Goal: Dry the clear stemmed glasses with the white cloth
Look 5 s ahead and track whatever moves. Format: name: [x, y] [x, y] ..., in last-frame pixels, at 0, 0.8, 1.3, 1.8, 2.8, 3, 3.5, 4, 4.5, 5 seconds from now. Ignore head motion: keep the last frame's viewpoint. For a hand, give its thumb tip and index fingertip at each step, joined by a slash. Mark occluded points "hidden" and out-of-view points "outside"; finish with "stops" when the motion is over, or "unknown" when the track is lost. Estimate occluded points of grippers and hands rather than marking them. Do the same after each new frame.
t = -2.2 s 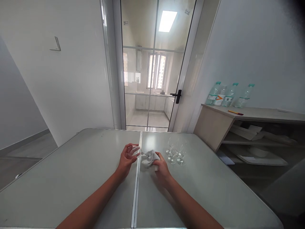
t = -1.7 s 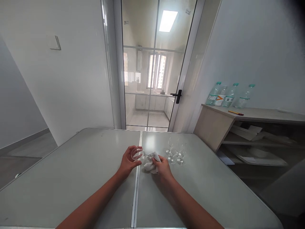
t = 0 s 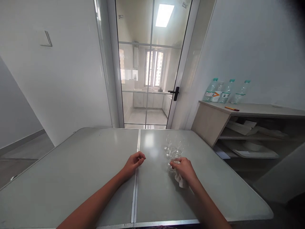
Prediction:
white cloth: [181, 180] [186, 184] [165, 187] [165, 186] [188, 185] [187, 182] [184, 180] [147, 169] [125, 161] [132, 153]
clear stemmed glass: [173, 159] [178, 158] [178, 159] [178, 159] [178, 159] [179, 157] [178, 158] [144, 151] [120, 144] [119, 143]
clear stemmed glass: [170, 149] [170, 149] [170, 149] [170, 149] [170, 151] [172, 151] [147, 142] [111, 138] [106, 140] [108, 141]
left hand: [144, 159]/[145, 160] [145, 160]/[145, 163] [150, 176]/[139, 179] [150, 176]/[140, 178] [172, 159]/[169, 154] [174, 159]/[173, 157] [148, 148]/[148, 150] [112, 145]/[112, 149] [110, 146]/[110, 149] [107, 149]/[107, 148]
right hand: [171, 163]/[171, 163] [179, 167]/[181, 168] [160, 184]/[165, 191] [161, 183]/[165, 190] [179, 165]/[181, 165] [178, 164]/[179, 163] [177, 163]/[177, 164] [142, 157]/[142, 159] [120, 150]/[122, 150] [129, 154]/[128, 150]

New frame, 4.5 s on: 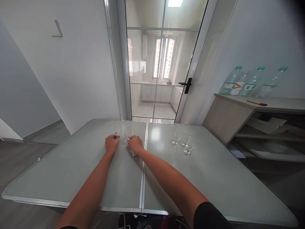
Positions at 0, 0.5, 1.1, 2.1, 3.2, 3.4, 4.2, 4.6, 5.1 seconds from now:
white cloth: [133, 152] [139, 145] [196, 167] [169, 164] [134, 161] [160, 143] [160, 152] [138, 155] [154, 154]
clear stemmed glass: [177, 137] [177, 137] [177, 137] [110, 135] [102, 139] [102, 139] stops
clear stemmed glass: [189, 146] [189, 146] [189, 146] [168, 143] [119, 143] stops
clear stemmed glass: [186, 139] [186, 139] [186, 139] [186, 139] [186, 139] [186, 139] [151, 141] [128, 149] [129, 149]
left hand: [119, 137]/[118, 139] [116, 139]/[116, 138] [174, 143]/[167, 131] [122, 132]/[112, 127] [108, 138]/[98, 132] [108, 141]/[96, 132] [100, 144]/[95, 137] [100, 144]/[96, 138] [104, 143]/[102, 141]
right hand: [128, 141]/[130, 141] [137, 146]/[136, 141] [187, 151]/[192, 151] [164, 149]/[163, 149] [128, 149]/[130, 146] [157, 141]/[157, 138] [152, 139]/[155, 140] [126, 149]/[130, 148] [149, 137]/[145, 135]

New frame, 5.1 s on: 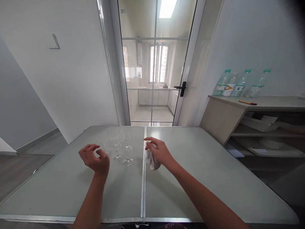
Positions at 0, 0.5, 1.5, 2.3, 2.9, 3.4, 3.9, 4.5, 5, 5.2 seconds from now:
white cloth: [153, 159] [165, 150] [170, 158] [192, 142] [198, 145] [170, 147] [165, 151] [164, 153] [165, 155] [167, 158]
clear stemmed glass: [128, 155] [128, 155] hidden [127, 153] [132, 155] [152, 144] [160, 151] [158, 153] [158, 154] [160, 153]
left hand: [102, 150]/[100, 149] [161, 145]/[164, 148] [146, 147]/[144, 147] [130, 157]/[122, 152] [137, 150]/[132, 145] [155, 148]/[151, 140] [160, 159]/[159, 150] stops
right hand: [147, 142]/[144, 140] [169, 136]/[163, 138] [173, 149]/[171, 153] [198, 134]/[196, 137] [197, 134]/[196, 137] [174, 141]/[176, 142] [166, 153]/[164, 143] [167, 149]/[162, 143] [167, 148]/[163, 145] [167, 147]/[164, 143]

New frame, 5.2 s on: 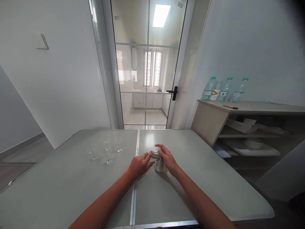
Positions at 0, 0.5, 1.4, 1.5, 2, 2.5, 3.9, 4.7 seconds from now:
white cloth: [159, 161] [157, 160] [155, 160] [158, 158] [157, 158] [164, 153] [157, 162] [159, 162]
clear stemmed glass: [152, 156] [148, 163] [148, 164] [150, 158] [149, 163] [150, 157] [154, 155] [155, 157]
left hand: [152, 161]/[152, 152] [152, 161]/[153, 158] [152, 160]/[152, 159] [153, 163]/[151, 155] [152, 159]/[153, 156] [152, 159]/[152, 153] [151, 157]/[150, 160] [151, 160]/[151, 164]
right hand: [159, 150]/[156, 146] [157, 161]/[153, 154] [158, 156]/[151, 156] [159, 152]/[154, 151] [158, 157]/[153, 153] [168, 143]/[164, 143] [162, 148]/[158, 147] [163, 147]/[157, 148]

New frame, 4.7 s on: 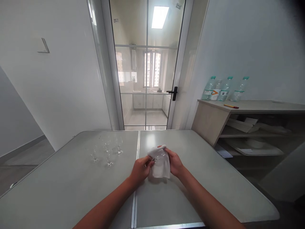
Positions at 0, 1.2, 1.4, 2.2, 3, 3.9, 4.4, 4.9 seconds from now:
white cloth: [161, 163] [163, 160] [158, 160] [153, 165] [154, 167] [157, 164] [156, 158] [161, 162]
clear stemmed glass: [156, 158] [158, 159] [155, 156] [148, 154] [147, 156] [149, 154] [146, 156] [151, 159]
left hand: [153, 162]/[152, 165] [155, 161]/[154, 164] [154, 159]/[152, 161] [150, 156]/[147, 146] [150, 158]/[146, 148] [146, 156]/[147, 147] [149, 158]/[144, 146] [155, 166]/[152, 151]
right hand: [164, 148]/[159, 149] [166, 146]/[159, 147] [164, 148]/[154, 149] [150, 161]/[149, 161] [151, 163]/[152, 163] [154, 157]/[152, 162] [158, 152]/[155, 155] [157, 158]/[157, 156]

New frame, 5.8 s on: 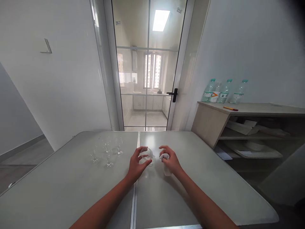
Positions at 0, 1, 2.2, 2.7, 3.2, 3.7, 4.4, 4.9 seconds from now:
white cloth: [166, 164] [175, 168] [176, 167] [176, 167] [180, 175] [163, 182] [155, 173] [155, 171]
clear stemmed glass: [119, 146] [119, 146] [119, 145] [120, 145] [129, 148] [147, 155] [141, 153] [143, 155]
clear stemmed glass: [148, 157] [171, 149] [172, 148] stops
left hand: [151, 159]/[146, 148] [135, 149]/[134, 140] [126, 146]/[124, 138] [124, 146]/[128, 141] [131, 146]/[135, 144] [144, 153]/[143, 148] [137, 147]/[139, 145] [140, 151]/[141, 147]
right hand: [162, 159]/[158, 149] [170, 153]/[169, 153] [172, 153]/[172, 151] [172, 152]/[173, 151] [170, 164]/[171, 164] [149, 169]/[146, 172] [155, 163]/[148, 159] [155, 163]/[154, 162]

